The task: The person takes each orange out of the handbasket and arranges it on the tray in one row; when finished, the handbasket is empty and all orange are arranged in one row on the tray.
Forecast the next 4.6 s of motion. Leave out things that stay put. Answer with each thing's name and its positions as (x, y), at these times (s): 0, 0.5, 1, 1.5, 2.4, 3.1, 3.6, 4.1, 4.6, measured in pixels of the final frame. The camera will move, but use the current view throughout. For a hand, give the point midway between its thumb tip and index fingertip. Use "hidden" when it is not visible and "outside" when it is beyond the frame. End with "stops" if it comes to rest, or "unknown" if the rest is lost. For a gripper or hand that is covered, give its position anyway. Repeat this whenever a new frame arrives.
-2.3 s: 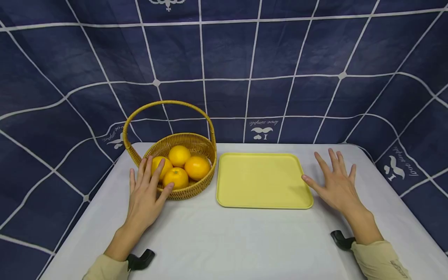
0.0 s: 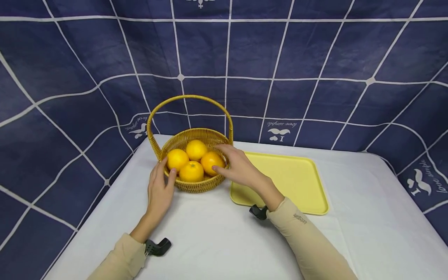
orange: (212, 163) (211, 163) (211, 158) (226, 143) (243, 159) stops
right hand: (210, 157) (203, 159) (204, 157) (223, 141) (242, 154) (243, 141) (232, 139) (209, 153) (191, 167)

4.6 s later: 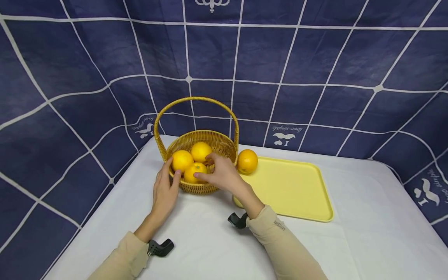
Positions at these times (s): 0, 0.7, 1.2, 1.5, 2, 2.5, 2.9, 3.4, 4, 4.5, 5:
orange: (195, 173) (195, 173) (203, 166) (219, 160) (258, 154) (270, 164) stops
right hand: (197, 168) (191, 174) (199, 162) (216, 157) (257, 147) (272, 157) (271, 156) (271, 157) (271, 152) (266, 145) (240, 150)

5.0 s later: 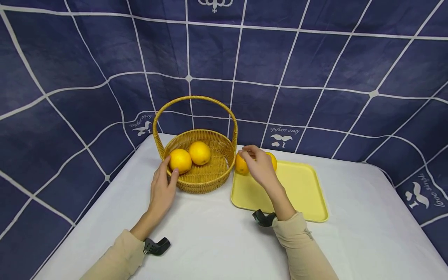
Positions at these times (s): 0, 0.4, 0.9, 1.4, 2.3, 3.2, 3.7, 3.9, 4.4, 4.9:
orange: (199, 153) (199, 153) (199, 153) (199, 153) (207, 149) (250, 157) (279, 155) (290, 156) (291, 167) (290, 167)
right hand: (239, 150) (221, 152) (207, 146) (196, 149) (202, 146) (247, 155) (278, 152) (289, 152) (291, 163) (295, 155)

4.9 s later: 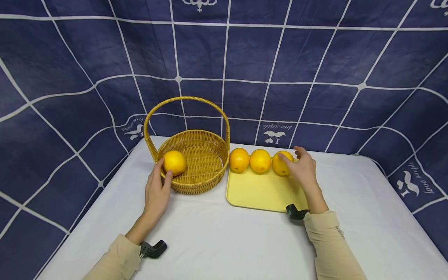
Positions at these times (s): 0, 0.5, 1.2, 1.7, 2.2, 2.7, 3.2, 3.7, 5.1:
orange: (174, 163) (174, 163) (174, 163) (174, 163) (174, 163) (174, 163) (173, 163) (181, 162) (263, 153)
right hand: (287, 151) (284, 141) (254, 147) (223, 151) (190, 153) (178, 155) (169, 161) (178, 157) (265, 148)

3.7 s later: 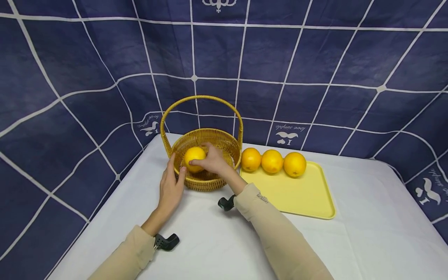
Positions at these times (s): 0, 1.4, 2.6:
orange: (195, 159) (277, 153) (318, 166)
right hand: (192, 154) (278, 149) (321, 162)

